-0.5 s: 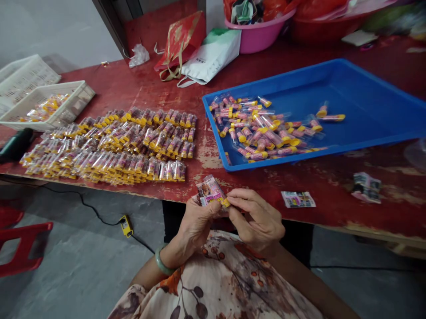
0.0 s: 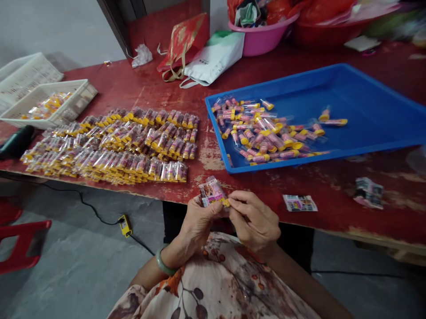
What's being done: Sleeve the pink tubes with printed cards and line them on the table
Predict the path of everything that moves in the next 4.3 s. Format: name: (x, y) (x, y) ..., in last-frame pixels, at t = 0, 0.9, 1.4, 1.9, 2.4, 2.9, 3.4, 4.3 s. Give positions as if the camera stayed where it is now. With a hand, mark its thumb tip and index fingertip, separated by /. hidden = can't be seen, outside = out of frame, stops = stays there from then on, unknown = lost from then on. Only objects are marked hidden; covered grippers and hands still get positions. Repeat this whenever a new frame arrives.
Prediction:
pink tube with yellow cap: (219, 194) (188, 170) stops
pink tube with yellow cap: (230, 160) hidden hidden (232, 181) (224, 199) (242, 205) (254, 204) (250, 211)
bunch of printed card sleeves: (209, 192) (174, 192) (190, 189) (193, 187) (202, 187) (208, 186) stops
left hand: (224, 202)/(221, 198) (178, 186)/(181, 188) (199, 191)/(196, 185) (202, 186)/(199, 184) (209, 187)/(206, 183) (215, 187)/(210, 183) (224, 188)/(217, 184) (217, 187)/(213, 187)
right hand: (234, 206)/(227, 206) (189, 168)/(194, 166) (229, 160)/(228, 159) (229, 169)/(229, 172) (222, 191)/(223, 196) (245, 209)/(245, 205) (258, 210)/(255, 203) (250, 219)/(256, 209)

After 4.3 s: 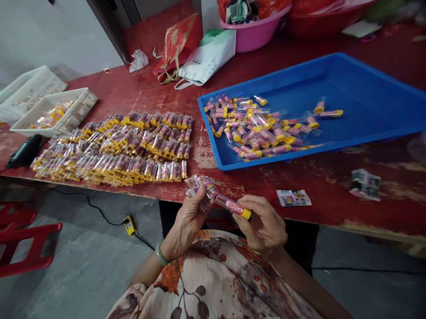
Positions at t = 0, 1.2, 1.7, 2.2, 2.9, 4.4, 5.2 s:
pink tube with yellow cap: (233, 206) (232, 203) (223, 203) (211, 197) (213, 197) (182, 193) (169, 170)
bunch of printed card sleeves: (199, 186) (201, 191) (198, 188) (198, 188) (202, 194) (177, 194) (152, 196)
left hand: (205, 185)/(204, 185) (209, 188)/(205, 190) (210, 193)/(209, 189) (209, 197)/(209, 192) (216, 205)/(216, 197) (192, 203)/(190, 195) (156, 193)/(163, 193)
right hand: (237, 214)/(240, 205) (237, 212)/(239, 202) (225, 214)/(226, 209) (222, 205)/(217, 198) (226, 207)/(220, 207) (193, 199)/(190, 192) (163, 160)/(169, 158)

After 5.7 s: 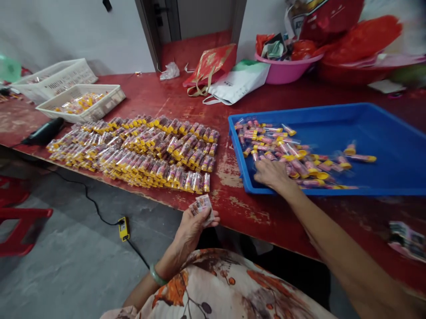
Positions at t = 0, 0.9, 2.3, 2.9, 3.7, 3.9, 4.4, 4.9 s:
pink tube with yellow cap: (206, 183) (206, 186) (205, 192) stops
pink tube with yellow cap: hidden hidden (240, 209) (267, 238) (257, 231) (248, 224) (246, 216) (246, 216)
bunch of printed card sleeves: (203, 205) (179, 199) (217, 209) (225, 205) (226, 209) (224, 210) (229, 216) (231, 220)
left hand: (212, 207)/(212, 209) (186, 197)/(186, 195) (227, 210)/(228, 211) (235, 203)/(231, 201) (243, 213)/(240, 212) (242, 212)/(237, 209) (252, 224)/(249, 217) (254, 227)/(252, 221)
right hand: (259, 171)/(256, 166) (205, 181)/(206, 181) (230, 216)/(234, 210) (262, 241)/(262, 232) (250, 231)/(254, 226) (246, 235)/(248, 221) (262, 231)/(259, 225) (260, 230)/(258, 231)

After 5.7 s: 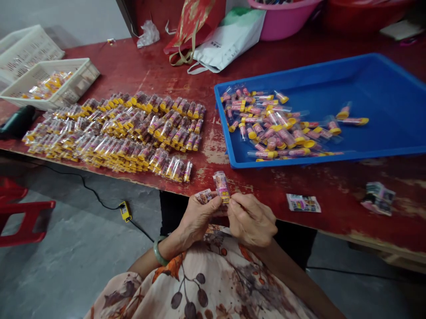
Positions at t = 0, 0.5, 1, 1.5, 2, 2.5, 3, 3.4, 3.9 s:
pink tube with yellow cap: (222, 189) (219, 186) (216, 185) (215, 185) (182, 172) (179, 171) stops
pink tube with yellow cap: hidden hidden hidden hidden hidden hidden (261, 143) (230, 198) (220, 196)
bunch of printed card sleeves: (204, 196) (201, 194) (199, 195) (198, 195) (169, 185) (148, 171) (179, 206) (201, 196) (204, 197)
left hand: (223, 198)/(225, 195) (219, 195)/(219, 194) (214, 192)/(219, 193) (217, 196)/(219, 193) (187, 180)/(188, 182) (159, 169)/(152, 164) (182, 195)/(186, 196) (204, 190)/(201, 185) (201, 189)/(199, 189)
right hand: (230, 202)/(227, 205) (224, 200)/(221, 201) (223, 200)/(218, 197) (225, 199)/(222, 200) (222, 200)/(221, 198) (262, 148)/(260, 152) (255, 143)/(258, 140) (227, 189)/(226, 188) (215, 193)/(215, 187)

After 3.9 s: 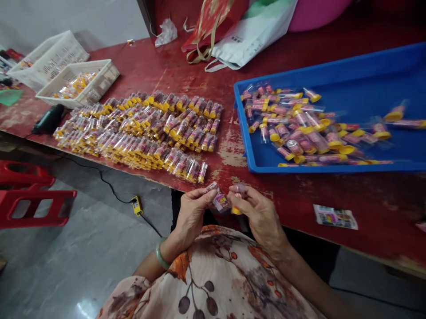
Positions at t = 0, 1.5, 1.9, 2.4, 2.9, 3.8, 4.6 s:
pink tube with yellow cap: (238, 200) (244, 219) (255, 223) (247, 221) (240, 217) (235, 210) (234, 207)
bunch of printed card sleeves: (220, 200) (229, 202) (216, 198) (221, 202) (220, 200) (233, 207) (233, 204)
left hand: (219, 192)/(215, 191) (224, 200)/(218, 198) (213, 189)/(213, 195) (216, 190)/(219, 197) (219, 193)/(221, 197) (239, 226)/(238, 215) (240, 225)/(242, 214)
right hand: (233, 197)/(232, 190) (238, 217)/(241, 216) (249, 223)/(255, 221) (241, 222)/(243, 224) (236, 219)/(235, 223) (236, 217)/(244, 203) (248, 223)/(241, 217)

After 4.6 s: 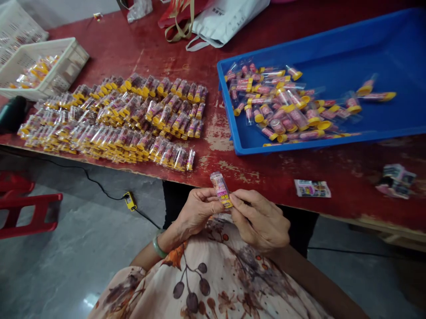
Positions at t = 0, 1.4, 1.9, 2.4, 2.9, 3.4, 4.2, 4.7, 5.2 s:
pink tube with yellow cap: (181, 159) (181, 159) (181, 159) (175, 158) (178, 161) (182, 161) (194, 167) (200, 171) (199, 177)
pink tube with yellow cap: (222, 191) (185, 169) (182, 162) stops
bunch of printed card sleeves: (220, 188) (185, 166) (182, 161) stops
left hand: (227, 207)/(229, 196) (184, 182)/(181, 167) (170, 168)/(161, 164) (167, 170)/(160, 165) (171, 173)/(164, 167) (174, 174)/(167, 168) (179, 169)/(188, 168) (185, 176)/(192, 172) (185, 172)/(190, 168)
right hand: (235, 204)/(227, 199) (186, 165)/(194, 156) (180, 151)/(183, 147) (168, 152)/(167, 145) (169, 155)/(168, 149) (171, 156)/(173, 148) (193, 185)/(185, 173) (199, 186)/(186, 180) (204, 188)/(191, 184)

